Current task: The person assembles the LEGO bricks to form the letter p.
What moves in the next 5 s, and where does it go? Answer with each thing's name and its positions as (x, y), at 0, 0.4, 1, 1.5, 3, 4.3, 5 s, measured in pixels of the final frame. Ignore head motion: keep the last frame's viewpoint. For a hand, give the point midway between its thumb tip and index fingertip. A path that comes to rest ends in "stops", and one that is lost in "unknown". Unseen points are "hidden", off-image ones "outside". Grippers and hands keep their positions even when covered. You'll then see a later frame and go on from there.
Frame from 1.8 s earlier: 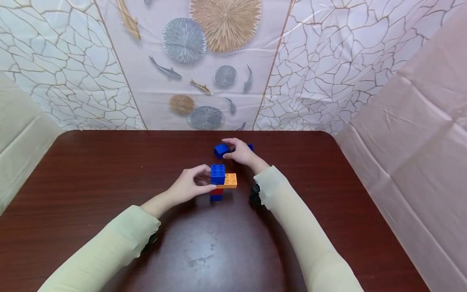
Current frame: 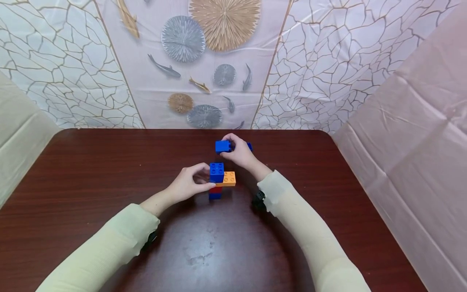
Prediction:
square blue LEGO brick: (223, 147) (228, 149) (240, 149) (242, 156) (238, 167) (238, 170) (237, 171)
right hand: (226, 148) (228, 150) (239, 150) (241, 157) (236, 170) (238, 170) (258, 140)

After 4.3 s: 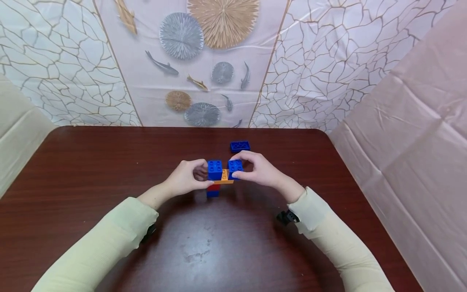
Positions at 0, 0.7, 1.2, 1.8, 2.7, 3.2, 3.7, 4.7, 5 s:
long blue LEGO brick: (240, 147) (240, 147) (240, 147) (238, 145) (248, 141) (254, 140) (256, 139) (256, 137) (252, 139)
right hand: (236, 168) (256, 139) (252, 142) (247, 148) (256, 141) (258, 136) (259, 139) (260, 139) (256, 140)

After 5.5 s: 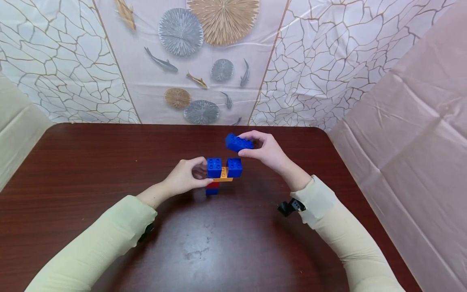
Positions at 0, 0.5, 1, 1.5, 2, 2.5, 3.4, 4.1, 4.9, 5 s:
long blue LEGO brick: (239, 144) (226, 155) (223, 159) stops
right hand: (243, 144) (229, 154) (225, 159) (225, 159) (225, 161) (219, 157) (229, 157) (231, 159) (215, 160) (215, 160)

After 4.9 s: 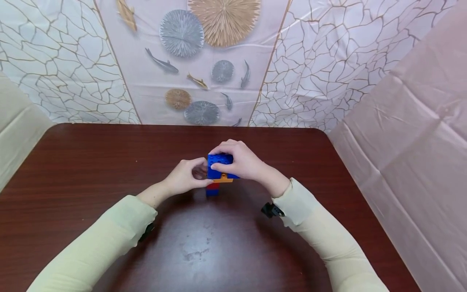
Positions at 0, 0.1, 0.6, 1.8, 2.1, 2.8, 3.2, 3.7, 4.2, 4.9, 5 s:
blue, red and orange LEGO stack: (216, 180) (216, 180) (216, 180) (217, 180) (216, 180) (217, 180) (216, 180) (219, 167) (221, 160) (215, 164) (214, 165)
square blue LEGO brick: (233, 176) (233, 176) (233, 177) (235, 175) (234, 173) (234, 173) (234, 173) (238, 156) (238, 148) (230, 153) (228, 154)
long blue LEGO brick: (221, 160) (221, 160) (222, 160) (223, 162) (223, 162) (223, 162) (222, 161) (226, 141) (225, 136) (218, 144) (217, 145)
right hand: (216, 161) (216, 161) (217, 160) (229, 161) (235, 162) (235, 162) (234, 160) (240, 142) (239, 135) (232, 145) (232, 146)

